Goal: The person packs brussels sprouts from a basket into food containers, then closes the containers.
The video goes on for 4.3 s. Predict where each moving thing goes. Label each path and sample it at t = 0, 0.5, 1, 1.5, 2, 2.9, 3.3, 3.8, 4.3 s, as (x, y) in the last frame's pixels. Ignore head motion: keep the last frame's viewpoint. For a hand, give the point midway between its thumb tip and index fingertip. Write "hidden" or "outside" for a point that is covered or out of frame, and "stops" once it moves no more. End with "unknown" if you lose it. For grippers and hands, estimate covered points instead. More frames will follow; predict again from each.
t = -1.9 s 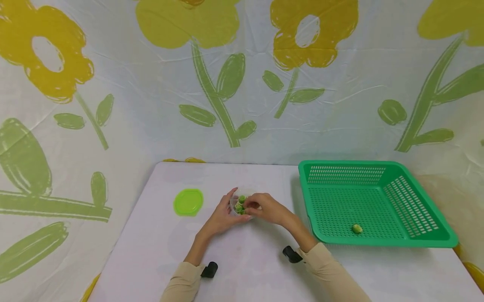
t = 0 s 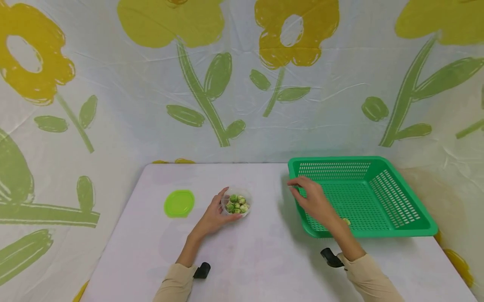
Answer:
small green brussels sprout: (346, 222) (346, 222) (346, 222) (346, 222) (346, 222) (343, 221) (339, 211) (330, 198) (322, 189)
right hand: (290, 189) (308, 190) (321, 194) (331, 202) (337, 214) (342, 221) (337, 214) (329, 201) (321, 192)

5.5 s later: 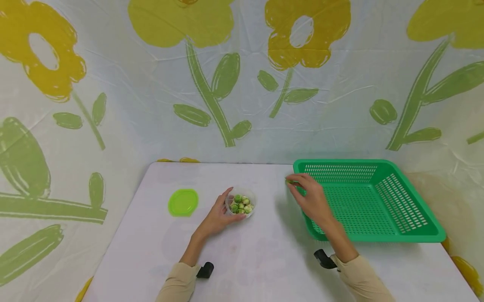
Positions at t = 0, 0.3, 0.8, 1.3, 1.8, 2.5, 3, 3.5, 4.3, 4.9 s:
small green brussels sprout: (290, 180) (278, 181) (264, 186) (252, 192) (243, 198) stops
left hand: (239, 201) (239, 201) (239, 202) (239, 202) (239, 202) (238, 201) (239, 202) (239, 202) (234, 201) (218, 200)
right hand: (288, 184) (277, 185) (262, 189) (249, 195) (242, 200) (239, 205) (240, 205) (246, 201) stops

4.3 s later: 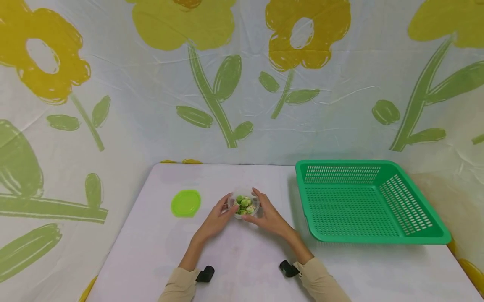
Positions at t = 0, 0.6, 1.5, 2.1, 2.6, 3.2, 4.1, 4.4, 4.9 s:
lime green container lid: (186, 203) (186, 203) (186, 203) (187, 202) (190, 203) (193, 204) (206, 198) (213, 196) (225, 194)
left hand: (236, 201) (220, 200) (176, 204) (172, 207) (175, 210) (177, 210) (193, 204) (199, 202) (213, 199)

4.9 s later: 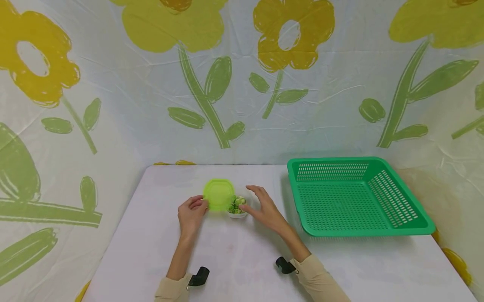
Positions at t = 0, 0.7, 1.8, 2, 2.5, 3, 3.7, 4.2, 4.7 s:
lime green container lid: (219, 195) (234, 195) (236, 199) stops
left hand: (206, 200) (220, 199) (224, 205) (224, 205) (224, 201) (225, 192) stops

